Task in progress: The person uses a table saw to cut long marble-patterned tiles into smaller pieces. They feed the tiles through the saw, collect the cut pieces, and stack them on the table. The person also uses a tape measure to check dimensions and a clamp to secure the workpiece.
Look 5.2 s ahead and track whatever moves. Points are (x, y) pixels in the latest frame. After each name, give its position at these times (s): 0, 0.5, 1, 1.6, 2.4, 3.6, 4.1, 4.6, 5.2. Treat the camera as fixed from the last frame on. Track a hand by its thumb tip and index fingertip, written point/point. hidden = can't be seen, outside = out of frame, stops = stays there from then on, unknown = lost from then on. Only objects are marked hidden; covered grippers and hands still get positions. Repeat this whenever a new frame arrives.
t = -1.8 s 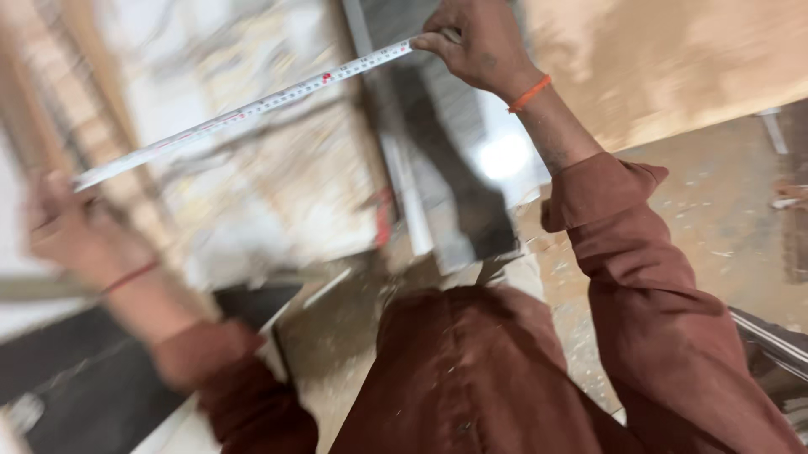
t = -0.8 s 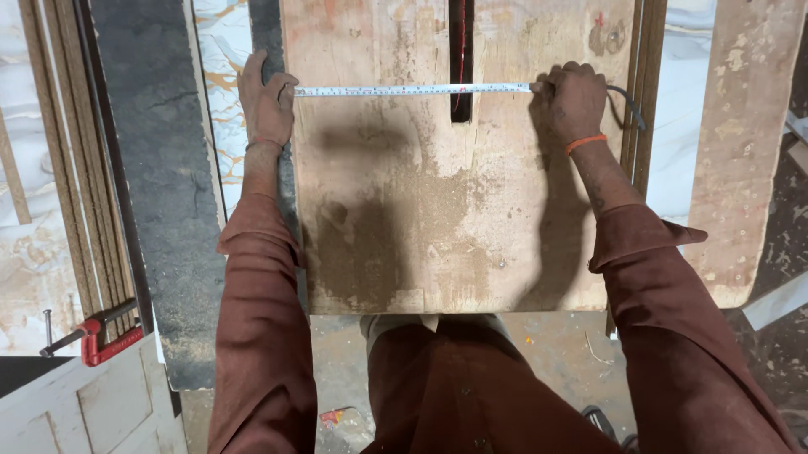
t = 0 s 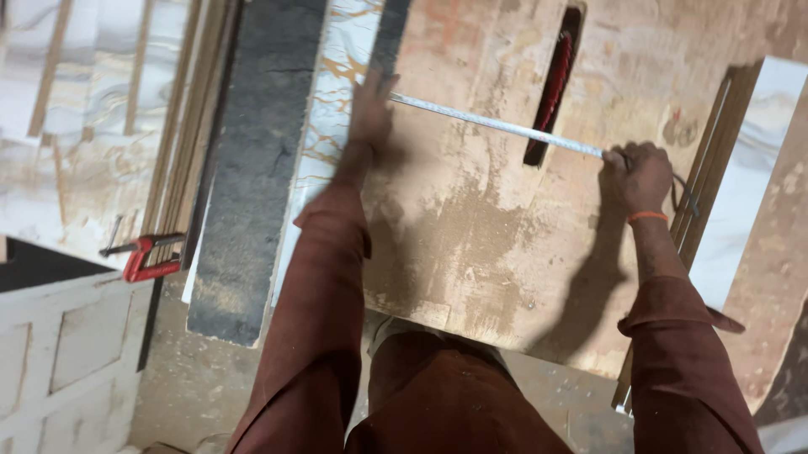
yellow tape measure: (624, 158) (605, 221) (407, 195) (383, 177) (345, 178) (356, 164) (396, 180) (397, 167) (395, 147)
narrow dark laminate strip: (390, 38) (370, 84) (374, 115) (366, 96) (332, 131) hidden (318, 127) stops
long white laminated strip: hidden (197, 182) (197, 182) (197, 182) (194, 198) (273, 168) (333, 167) (363, 126) (366, 132)
long wood-edged laminated strip: hidden hidden hidden hidden hidden (319, 162) (364, 161) (387, 127) (382, 134)
left hand: (396, 100)/(400, 72) (350, 297)/(326, 269) (361, 317)/(355, 302) (358, 337)/(368, 331) (231, 295)/(251, 280) (234, 329)/(279, 295) (335, 326)/(309, 301) (351, 331)/(336, 315) (309, 294)/(284, 275)
right hand: (602, 150)/(620, 159) (596, 202)/(595, 198) (401, 173)/(405, 150) (354, 176)/(377, 149) (319, 182)/(342, 162) (329, 138)/(348, 129) (368, 176)/(382, 133) (369, 169)/(397, 161) (376, 154)/(392, 158)

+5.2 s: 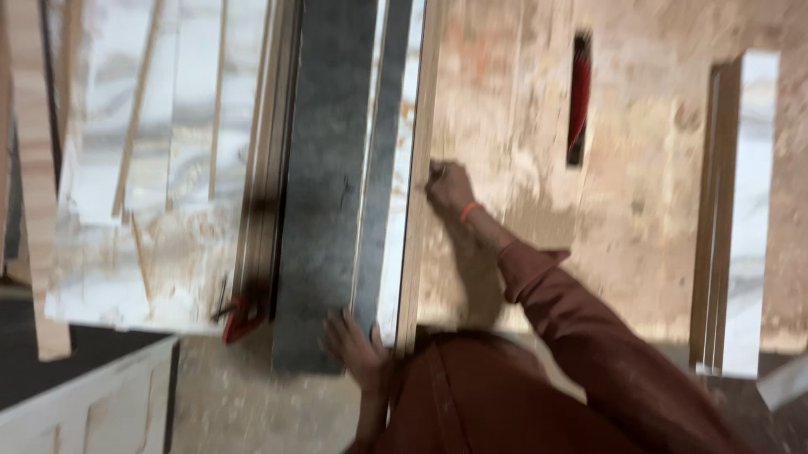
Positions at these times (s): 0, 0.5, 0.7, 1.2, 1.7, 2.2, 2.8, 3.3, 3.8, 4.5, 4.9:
yellow tape measure: (436, 174) (477, 198) (517, 240) (455, 252) (425, 204) (423, 158) (570, 226) (668, 171) (664, 168) (657, 173) (623, 263)
long white laminated strip: (417, 164) (415, 169) (414, 171) (402, 167) (409, 171) (408, 167) (424, 146) (418, 178) (410, 201) (406, 218) (407, 183)
long wood-edged laminated strip: (424, 164) (423, 169) (421, 170) (409, 168) (416, 169) (415, 166) (431, 148) (420, 183) (412, 207) (409, 222) (412, 185)
left hand: (379, 327)/(349, 314) (404, 294)/(407, 262) (407, 305)/(403, 273) (395, 345)/(392, 341) (410, 359)/(403, 348) (439, 323)/(430, 319) (560, 239)/(561, 239) (407, 143)/(410, 141) (401, 150)/(405, 153) (398, 155)/(403, 132) (392, 314)/(384, 320)
right hand: (418, 183)/(434, 184) (465, 166)/(456, 160) (502, 214)/(486, 210) (431, 236)/(430, 225) (408, 207)/(420, 206) (412, 166)/(423, 159) (563, 227)/(574, 171) (638, 175)/(645, 172) (636, 172)/(646, 173) (634, 171)/(649, 172) (612, 247)/(604, 235)

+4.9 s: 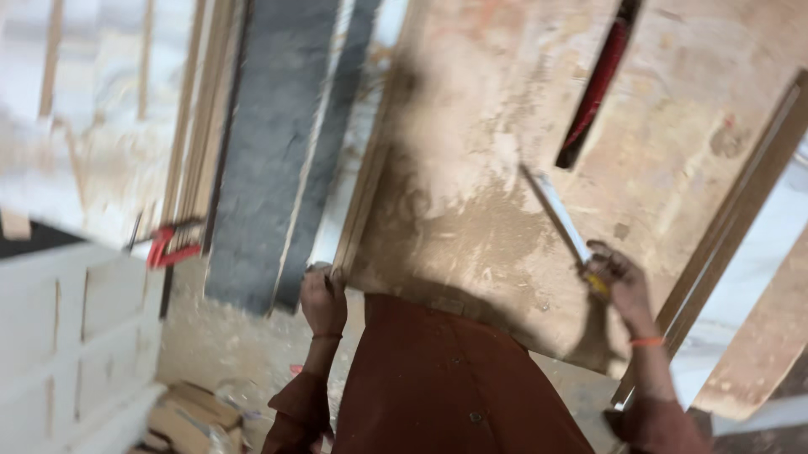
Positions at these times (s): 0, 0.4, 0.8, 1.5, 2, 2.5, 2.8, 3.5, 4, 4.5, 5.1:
yellow tape measure: (597, 280) (460, 254) (392, 195) (345, 230) (362, 295) (369, 299) (407, 236) (413, 202) (426, 181) (384, 210) (397, 185)
long white laminated strip: (375, 139) (390, 126) (407, 100) (262, 94) stops
long wood-edged laminated strip: (384, 141) (384, 141) (379, 103) (225, 113) (225, 113) (225, 113) (281, 176) (402, 136) (422, 119) (387, 133) (401, 85)
thin wooden batten: hidden hidden hidden outside outside outside outside (192, 72) (388, 89) (384, 110) (394, 68)
left hand: (339, 270)/(331, 273) (334, 288)/(339, 296) (326, 314)/(318, 301) outside (44, 24)/(39, 29) (68, 27)/(53, 32) (66, 30)/(25, 19) (244, 216)/(239, 204) (365, 213)/(363, 185) (367, 203)/(367, 189) (372, 155)/(374, 143)
right hand: (592, 261)/(590, 243) (450, 234)/(440, 215) (377, 172)/(386, 158) (328, 205)/(351, 188) (358, 264)/(376, 252) (358, 277)/(381, 272) (387, 209)/(435, 206) (388, 211)/(421, 181) (406, 168)/(436, 134) (370, 205)/(378, 188) (386, 189)/(392, 160)

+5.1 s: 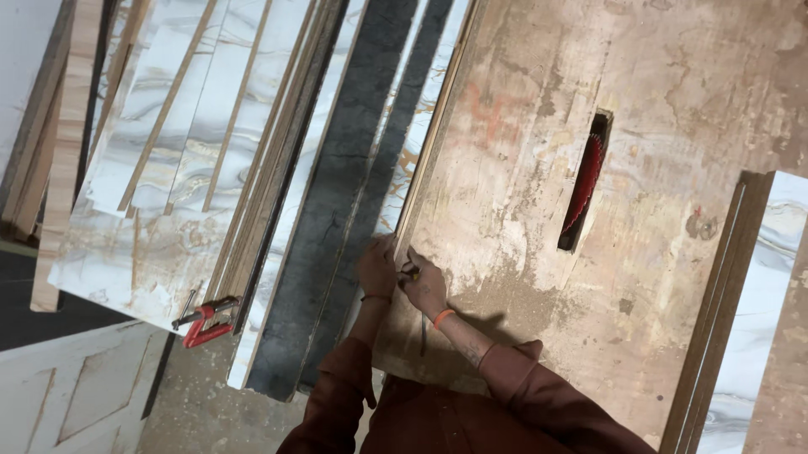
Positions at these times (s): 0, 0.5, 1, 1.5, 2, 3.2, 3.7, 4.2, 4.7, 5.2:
yellow tape measure: (412, 271) (407, 267) (406, 269) (414, 275) (409, 276) (416, 249) (452, 288) (605, 302) (657, 273) (651, 276)
long wood-edged laminated strip: (420, 189) (431, 175) (433, 172) (431, 185) (427, 195) (416, 205) (455, 198) (455, 198) (433, 237) (425, 242)
thin wooden batten: (414, 177) (422, 167) (424, 153) (425, 157) (414, 180) (423, 160) (414, 183) (399, 211) (392, 243) (389, 246)
left hand: (390, 244)/(393, 234) (411, 188)/(414, 180) (421, 159)/(420, 150) (424, 161)/(424, 146) (415, 177)/(413, 169) (421, 160)/(423, 141) (432, 223)/(430, 223) (486, 239)/(494, 241) (414, 190)/(415, 190) (405, 199)/(409, 193)
right hand: (402, 275)/(407, 249) (402, 273)/(411, 233) (398, 272)/(410, 233) (403, 276)/(413, 240) (399, 274)/(410, 235) (404, 251)/(412, 242) (446, 256)/(478, 222) (590, 299)/(583, 290) (634, 261)/(651, 264) (630, 266)/(648, 270)

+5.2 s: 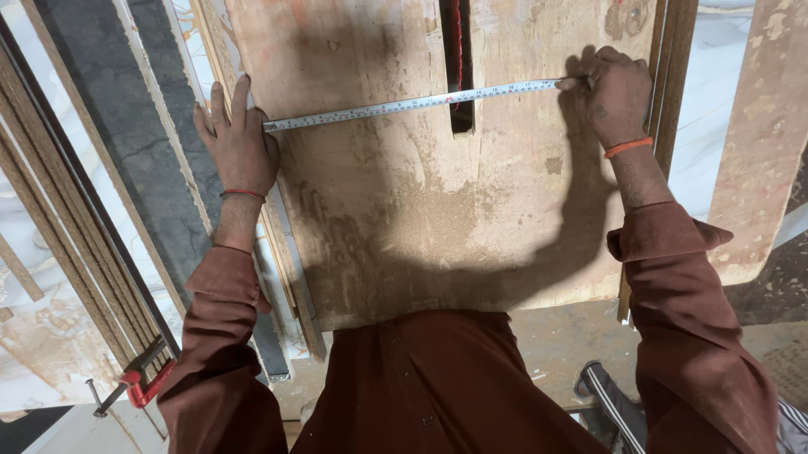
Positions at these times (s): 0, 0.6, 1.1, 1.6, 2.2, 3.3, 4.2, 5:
yellow tape measure: (588, 82) (587, 83) (588, 82) (587, 81) (449, 256) (193, 294) stops
long wood-edged laminated strip: (279, 208) (279, 211) (279, 209) (280, 212) (262, 163) (275, 184) (269, 181) (269, 181)
thin wooden batten: (268, 208) (267, 211) (267, 208) (268, 212) (255, 166) (263, 178) (259, 185) (259, 185)
stack of marble-patterned tiles: (697, 126) (697, 126) (697, 126) (697, 126) (697, 126) (697, 126) (680, 103) (740, 87)
left hand: (261, 136)/(260, 127) (256, 136)/(262, 123) (256, 137)/(265, 124) (258, 135)/(266, 124) (386, 232)/(380, 214) (314, 231)/(283, 201) (299, 242)/(274, 223) (298, 246)/(266, 238)
right hand: (557, 86)/(580, 80) (557, 86)/(586, 85) (558, 84)/(581, 80) (556, 83)/(580, 79) (442, 268)/(423, 208) (464, 311)/(465, 302) (626, 174)/(739, 127) (681, 188)/(782, 118)

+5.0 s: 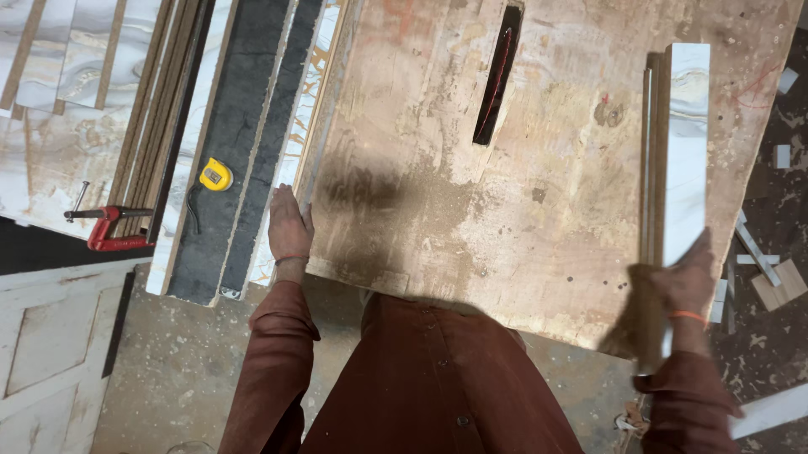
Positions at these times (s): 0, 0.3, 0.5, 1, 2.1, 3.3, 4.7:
stack of marble-patterned tiles: (678, 208) (697, 206) (696, 202) (643, 212) (559, 280) (526, 301) (538, 302)
left hand: (307, 204)/(286, 184) (307, 207)/(286, 186) (307, 205)/(285, 185) (306, 209)/(286, 190) (311, 205)/(282, 181) (401, 278)/(418, 253) (403, 185)/(396, 136)
right hand: (629, 272)/(706, 239) (666, 271)/(738, 229) (665, 241)/(740, 210) (621, 261)/(663, 225) (517, 302)/(515, 241) (484, 314)/(505, 266) (417, 183)/(431, 143)

